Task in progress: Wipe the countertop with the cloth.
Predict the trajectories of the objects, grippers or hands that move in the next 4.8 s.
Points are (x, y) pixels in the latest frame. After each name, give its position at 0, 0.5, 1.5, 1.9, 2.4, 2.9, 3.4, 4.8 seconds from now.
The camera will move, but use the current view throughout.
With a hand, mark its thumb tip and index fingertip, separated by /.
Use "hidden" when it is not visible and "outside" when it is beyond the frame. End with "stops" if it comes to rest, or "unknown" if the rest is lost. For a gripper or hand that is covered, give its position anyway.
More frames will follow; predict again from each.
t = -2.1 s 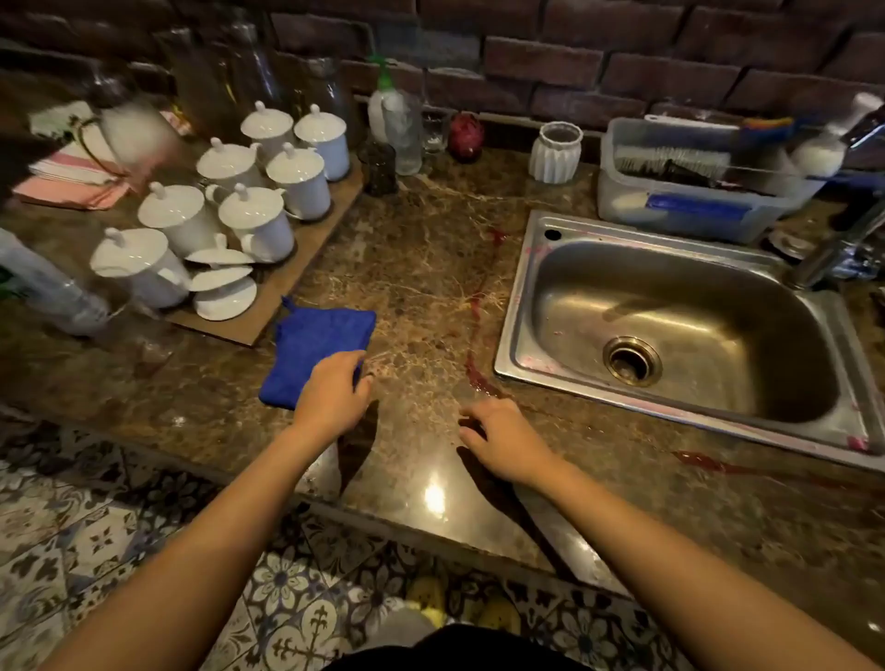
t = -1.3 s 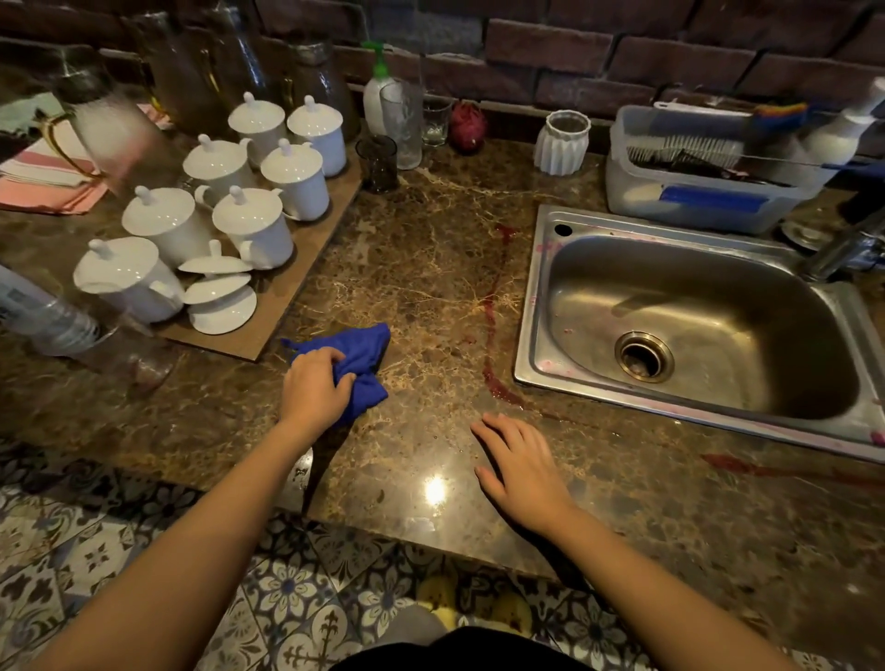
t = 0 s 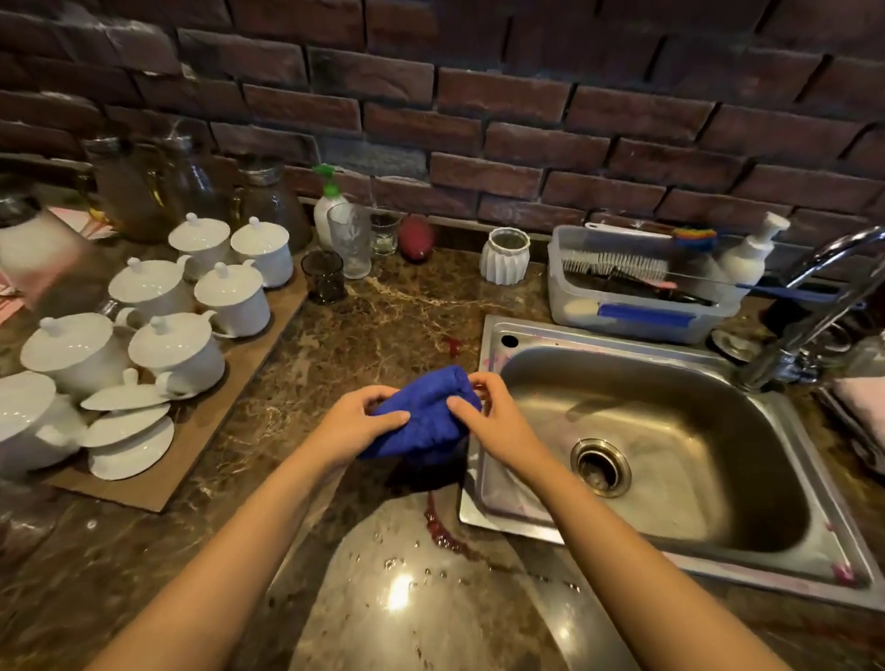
blue cloth: (426, 412) (444, 331) (443, 328) (440, 346) (432, 372) (422, 417) (412, 475) (374, 522)
left hand: (407, 419)/(410, 401) (426, 322)/(419, 309) (387, 376)/(366, 362) (391, 373)/(368, 355) (359, 442)/(337, 414) (351, 458)/(330, 426) (348, 460)/(331, 426) (294, 517)/(272, 480)
right hand: (446, 402)/(455, 384) (466, 319)/(476, 316) (429, 341)/(436, 313) (423, 362)/(431, 338) (410, 387)/(425, 355) (403, 435)/(416, 398) (394, 493)/(402, 444) (365, 549)/(350, 516)

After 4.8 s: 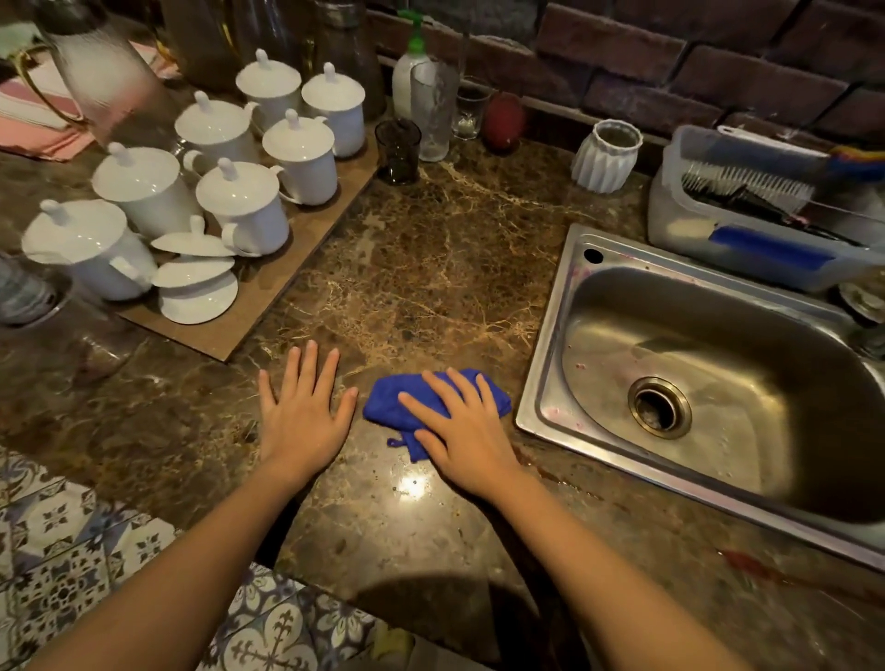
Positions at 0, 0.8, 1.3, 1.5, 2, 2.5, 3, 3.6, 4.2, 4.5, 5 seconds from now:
blue cloth: (431, 405) (524, 485) (494, 463) (507, 475) (593, 491) (655, 522) (559, 515) (754, 546) outside outside outside
left hand: (352, 388)/(331, 351) (358, 390)/(337, 351) (354, 387)/(332, 349) (355, 387)/(334, 350) (484, 455)/(473, 406) (512, 480)/(501, 433) (504, 474)/(492, 426) (659, 552)/(629, 488) (844, 626)/(814, 547) (849, 628)/(820, 554) (838, 623)/(819, 554)
right hand: (418, 430)/(405, 398) (519, 501)/(531, 471) (472, 497)/(481, 449) (496, 503)/(509, 461) (588, 517)/(597, 481) (658, 542)/(663, 513) (536, 563)/(546, 508) (742, 584)/(738, 535) outside outside outside

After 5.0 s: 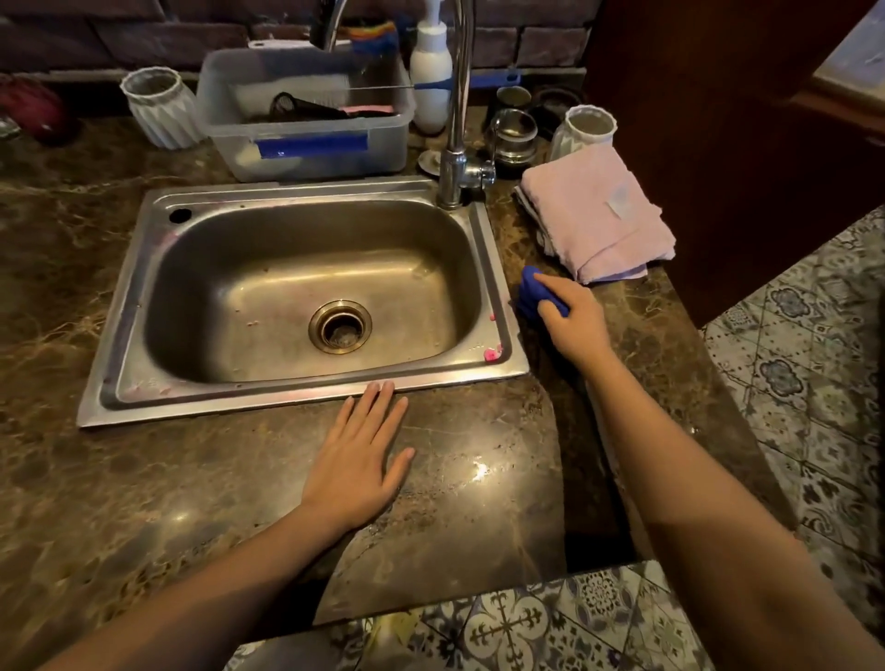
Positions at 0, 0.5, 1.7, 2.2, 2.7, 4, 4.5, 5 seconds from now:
blue cloth: (539, 295) (532, 345) (399, 529) (439, 515) (428, 489) (472, 461) (412, 542) (378, 585)
left hand: (411, 446)/(402, 396) (412, 446)/(402, 394) (355, 469)/(362, 409) (394, 452)/(409, 447) (390, 420)/(403, 424) (342, 454)/(355, 411) stops
right hand: (546, 307)/(536, 281) (524, 370)/(523, 342) (392, 528)/(386, 511) (476, 463)/(435, 478) (496, 455)/(480, 441) (472, 497)/(482, 454) (420, 607)/(406, 525) (387, 612)/(376, 579)

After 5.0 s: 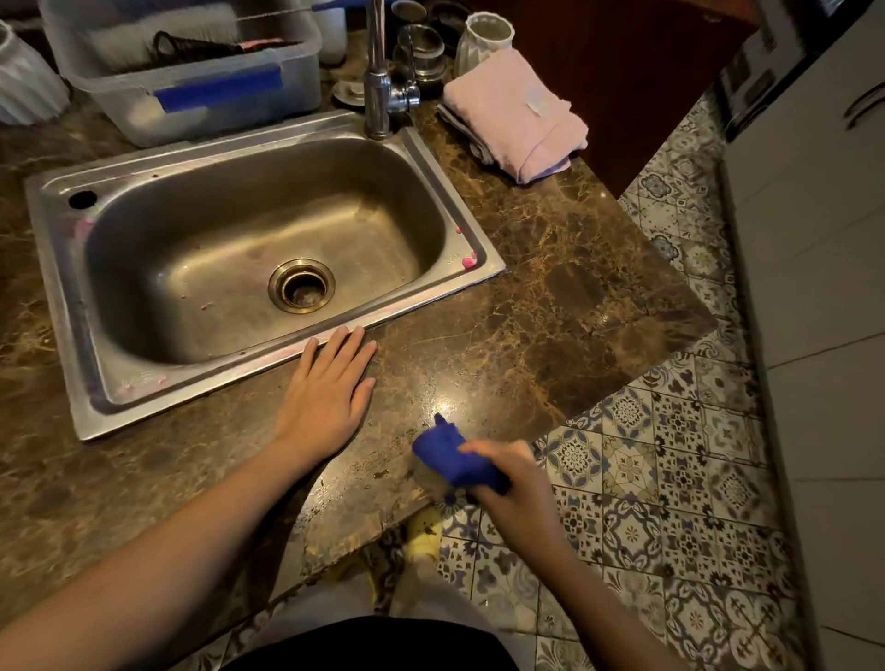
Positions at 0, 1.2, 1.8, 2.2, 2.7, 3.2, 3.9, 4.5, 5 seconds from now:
blue cloth: (455, 459) (433, 201) (462, 255) (444, 270) (384, 294) (305, 325) (162, 377) (106, 382) (76, 340)
left hand: (372, 378)/(367, 340) (363, 363)/(336, 325) (365, 362)/(336, 326) (363, 365)/(337, 324) (361, 366)/(333, 330) (216, 392)/(183, 369) (27, 395)/outside (7, 384)/outside (0, 339)/outside
right hand: (467, 479)/(455, 451) (440, 217)/(432, 204) (468, 270)/(458, 254) (438, 294)/(442, 274) (371, 318)/(381, 293) (296, 358)/(310, 328) (151, 420)/(173, 379) (75, 435)/(125, 393) (22, 399)/(94, 362)

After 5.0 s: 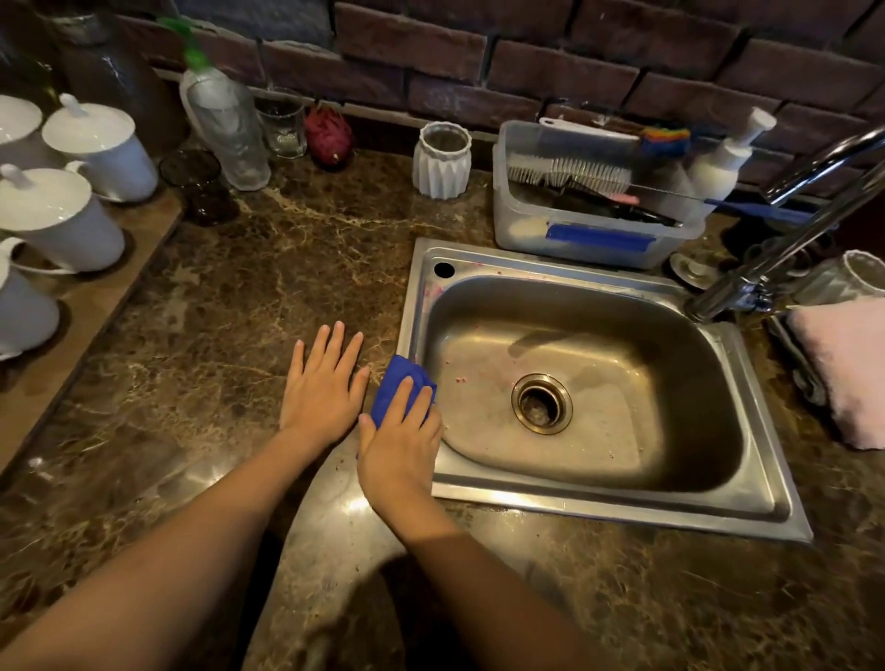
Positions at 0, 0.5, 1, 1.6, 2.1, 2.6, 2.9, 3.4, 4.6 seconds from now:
blue cloth: (402, 390) (411, 325) (422, 296) (417, 445) (484, 466) (426, 388) (573, 296) (490, 268) (419, 346)
right hand: (355, 424)/(397, 409) (390, 333)/(426, 308) (406, 306)/(430, 283) (438, 471)/(401, 447) (510, 485)/(465, 464) (435, 397)/(425, 366) (566, 295)/(579, 282) (476, 281)/(494, 258) (426, 371)/(409, 331)

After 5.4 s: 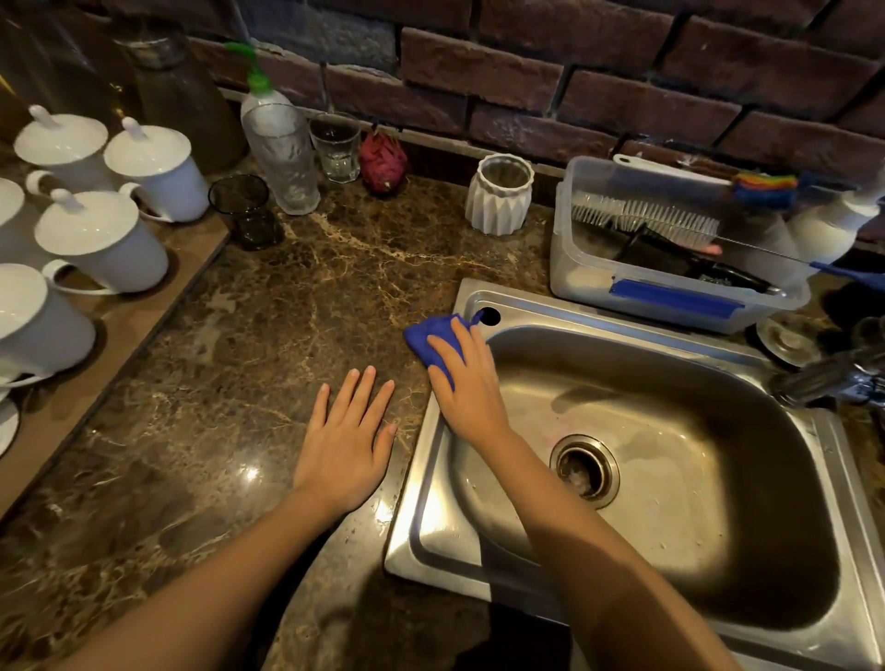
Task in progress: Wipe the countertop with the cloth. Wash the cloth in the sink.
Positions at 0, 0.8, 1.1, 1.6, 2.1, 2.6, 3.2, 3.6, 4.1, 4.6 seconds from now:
blue cloth: (440, 342) (454, 517) (505, 565) (690, 536) (778, 495) (801, 457) (756, 421) (737, 400) stops
left hand: (388, 425)/(381, 386) (393, 420)/(387, 378) (423, 449)/(416, 405) (683, 504)/(663, 476) (767, 463)/(771, 442) (767, 406)/(738, 399) (747, 385)/(742, 376) (743, 372)/(735, 363) (714, 360)/(722, 344) (713, 367)/(716, 349)
right hand: (435, 365)/(436, 338) (474, 543)/(454, 504) (524, 589)/(496, 549) (691, 554)/(715, 477) (805, 469)/(795, 456) (837, 392)/(814, 375) outside/(859, 379) outside outside/(873, 364) outside/(869, 365)

